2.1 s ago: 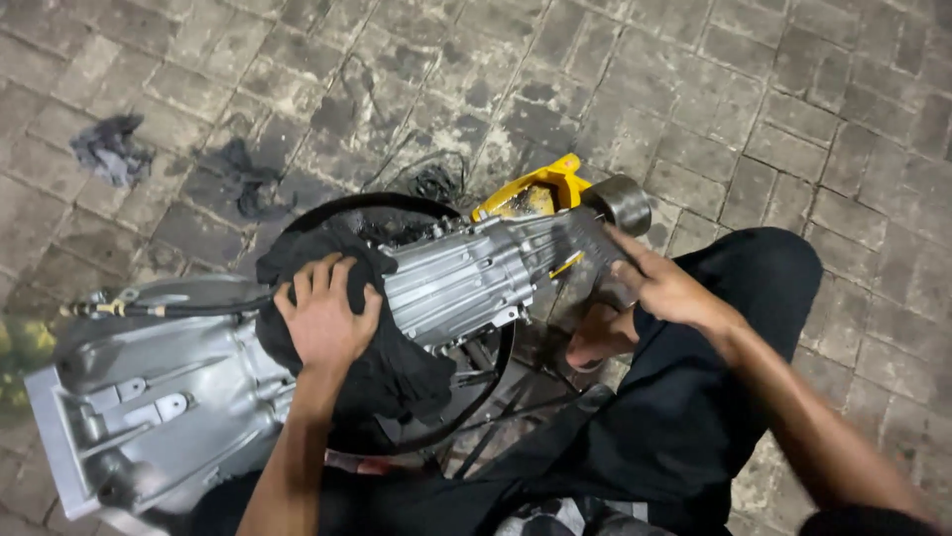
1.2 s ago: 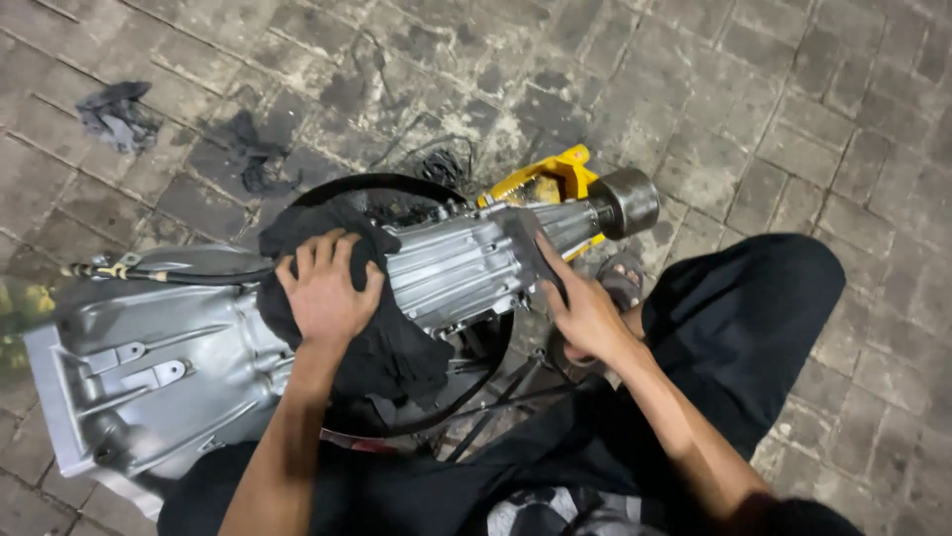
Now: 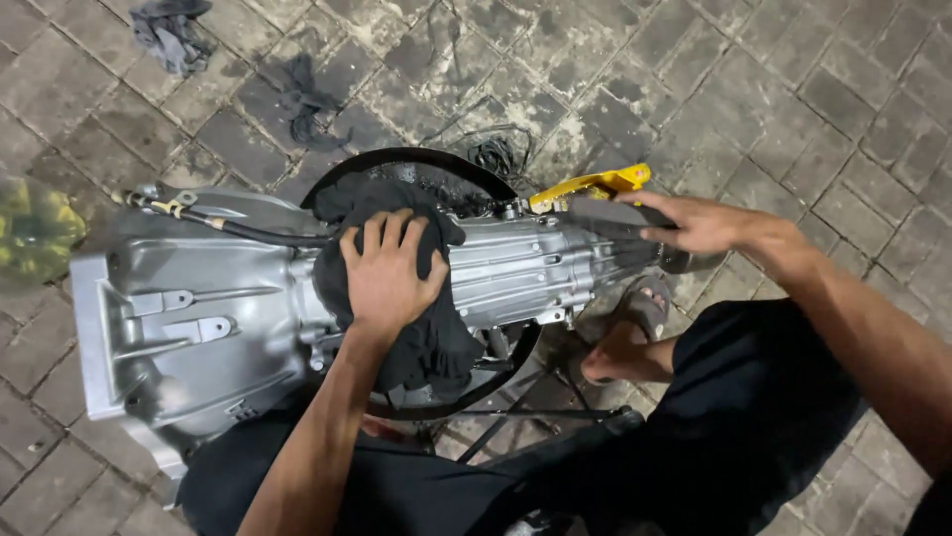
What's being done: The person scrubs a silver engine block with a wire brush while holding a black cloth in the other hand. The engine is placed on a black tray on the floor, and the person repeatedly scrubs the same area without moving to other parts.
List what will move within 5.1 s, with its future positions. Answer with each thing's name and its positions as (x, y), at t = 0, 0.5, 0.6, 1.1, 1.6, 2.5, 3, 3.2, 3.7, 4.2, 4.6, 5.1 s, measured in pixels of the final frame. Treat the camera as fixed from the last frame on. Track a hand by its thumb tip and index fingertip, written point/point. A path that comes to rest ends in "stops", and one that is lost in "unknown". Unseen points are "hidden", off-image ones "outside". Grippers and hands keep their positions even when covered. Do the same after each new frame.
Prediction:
dark gray wire brush: (625, 217) (563, 209) (602, 203) (563, 216) (532, 206) (556, 211) (580, 210) (561, 210) (631, 232) (672, 201) (654, 210) (651, 209)
right hand: (640, 239)/(615, 201) (576, 210)/(562, 201) (618, 216)/(600, 204) (573, 217)/(558, 209) (541, 211)/(529, 202) (557, 210)/(560, 213) (587, 194)/(592, 206) (562, 213)/(568, 218) (643, 268)/(629, 210) (687, 207)/(670, 185) (670, 215)/(642, 195) (671, 211)/(651, 202)

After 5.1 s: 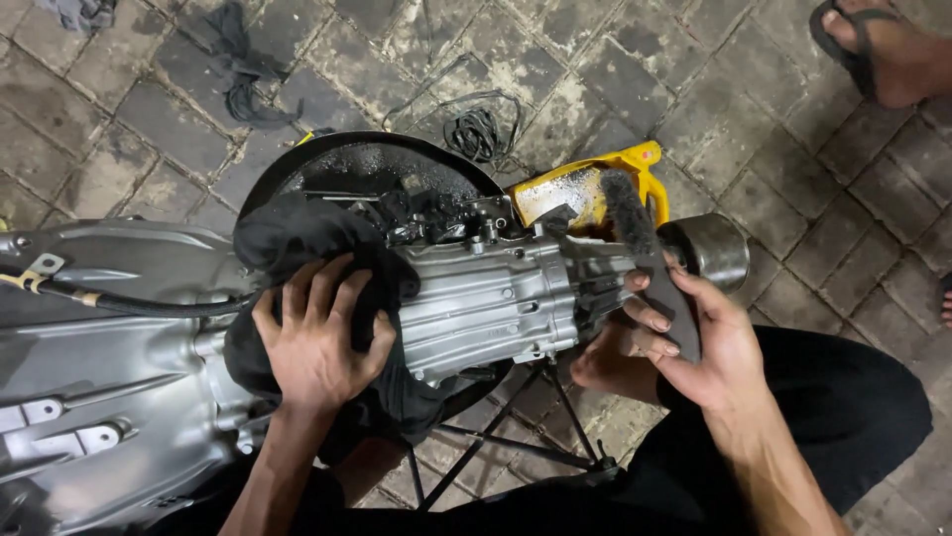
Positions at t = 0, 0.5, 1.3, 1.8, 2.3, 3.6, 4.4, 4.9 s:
dark gray wire brush: (650, 265) (587, 303) (573, 292) (565, 279) (542, 270) (582, 244) (570, 238) (587, 247)
right hand: (675, 273)/(651, 253) (606, 334)/(587, 286) (597, 337)/(569, 280) (581, 335)/(556, 272) (562, 303)/(538, 245) (609, 237)/(600, 236) (614, 242)/(596, 230) (611, 245)/(606, 240)

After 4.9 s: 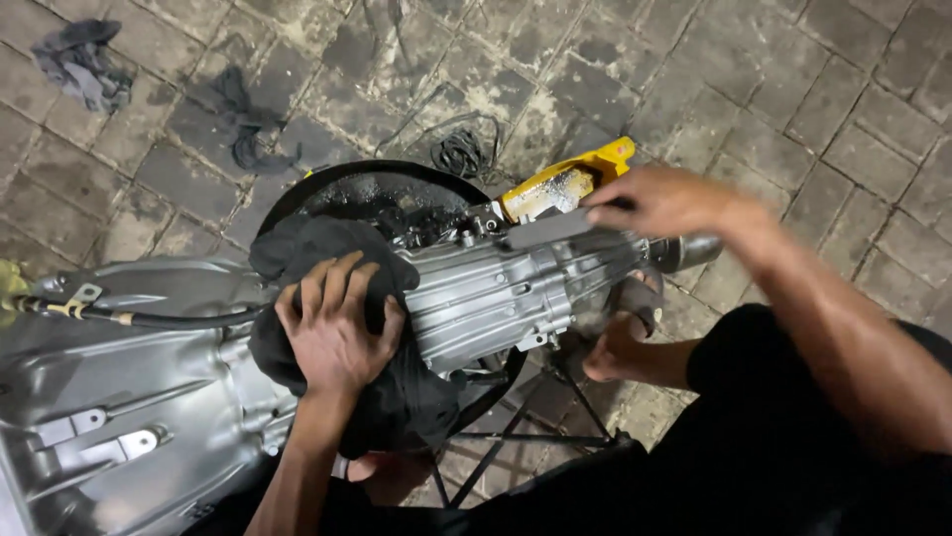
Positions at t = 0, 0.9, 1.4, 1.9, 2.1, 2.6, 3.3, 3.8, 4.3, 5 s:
dark gray wire brush: (568, 225) (522, 238) (561, 270) (546, 246) (529, 247) (532, 247) (508, 241) (537, 228) (533, 233) (520, 240)
right hand: (588, 217)/(585, 217) (535, 252)/(558, 253) (577, 297)/(548, 249) (576, 254)/(541, 234) (552, 260)/(512, 234) (559, 264)/(512, 238) (528, 259)/(482, 249) (558, 236)/(513, 226) (559, 238)/(521, 224) (545, 254)/(502, 227)

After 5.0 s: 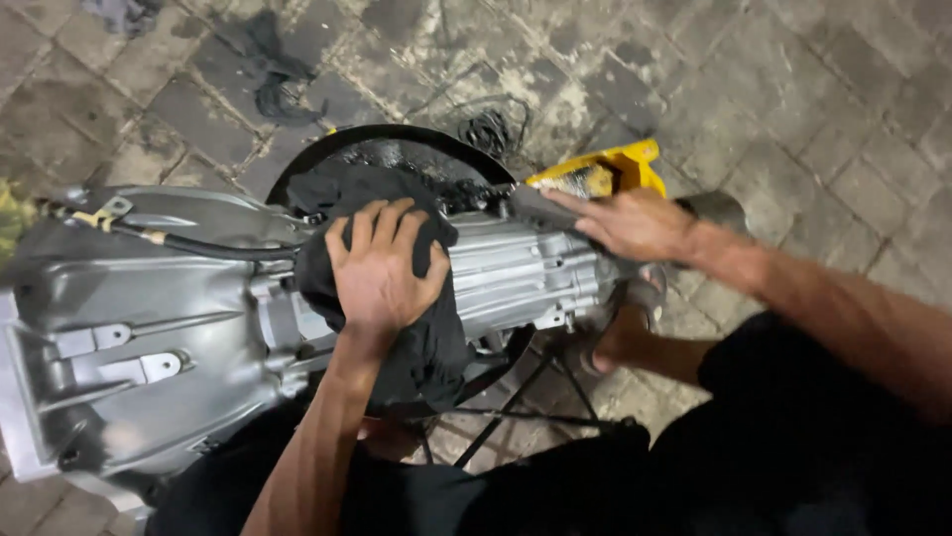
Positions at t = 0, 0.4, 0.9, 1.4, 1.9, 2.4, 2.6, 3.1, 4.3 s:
dark gray wire brush: (559, 213) (546, 208) (550, 212) (548, 191) (555, 210) (551, 207) (544, 211) (643, 224) (623, 219)
right hand: (582, 229)/(542, 198) (565, 215)/(526, 183) (572, 224)/(531, 190) (567, 201)/(533, 160) (580, 223)/(542, 187) (578, 219)/(538, 189) (567, 227)/(526, 192) (665, 271)/(656, 204) (668, 215)/(657, 216)

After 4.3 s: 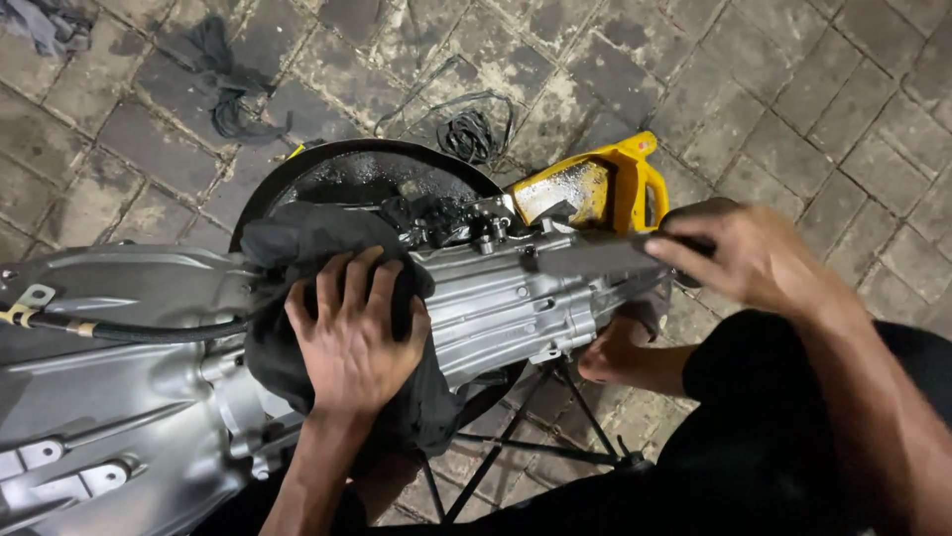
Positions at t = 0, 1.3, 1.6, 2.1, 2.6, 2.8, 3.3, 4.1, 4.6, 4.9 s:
dark gray wire brush: (617, 256) (581, 274) (572, 289) (650, 292) (678, 235) (676, 232) (616, 280) (653, 269) (643, 267) (558, 281)
right hand: (668, 256)/(656, 248) (596, 295)/(629, 319) (594, 321)/(610, 321) (665, 329)/(667, 289) (706, 244)/(664, 239) (698, 247)/(663, 250) (629, 292)/(611, 280) (673, 282)/(643, 261) (640, 323)/(640, 264) (616, 313)/(568, 261)

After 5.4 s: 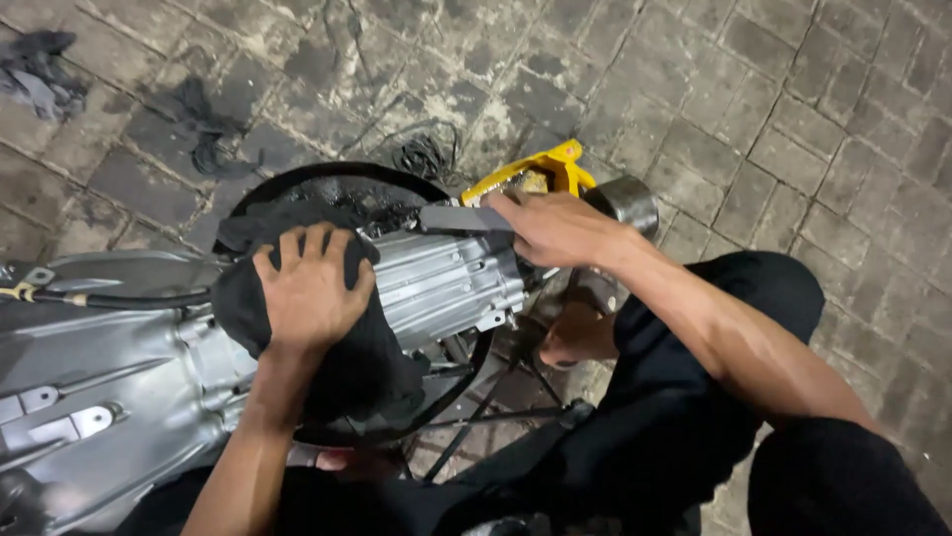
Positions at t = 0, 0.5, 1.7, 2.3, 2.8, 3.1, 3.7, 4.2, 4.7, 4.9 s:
dark gray wire brush: (473, 220) (476, 230) (494, 217) (466, 213) (477, 211) (486, 224) (468, 216) (475, 219) (480, 212) (494, 228)
right hand: (526, 241)/(487, 198) (523, 256)/(488, 213) (510, 228)/(484, 215) (480, 231)/(455, 214) (493, 226)/(470, 215) (502, 235)/(481, 224) (484, 238)/(458, 223) (492, 228)/(467, 213) (496, 221)/(470, 203) (518, 238)/(488, 225)

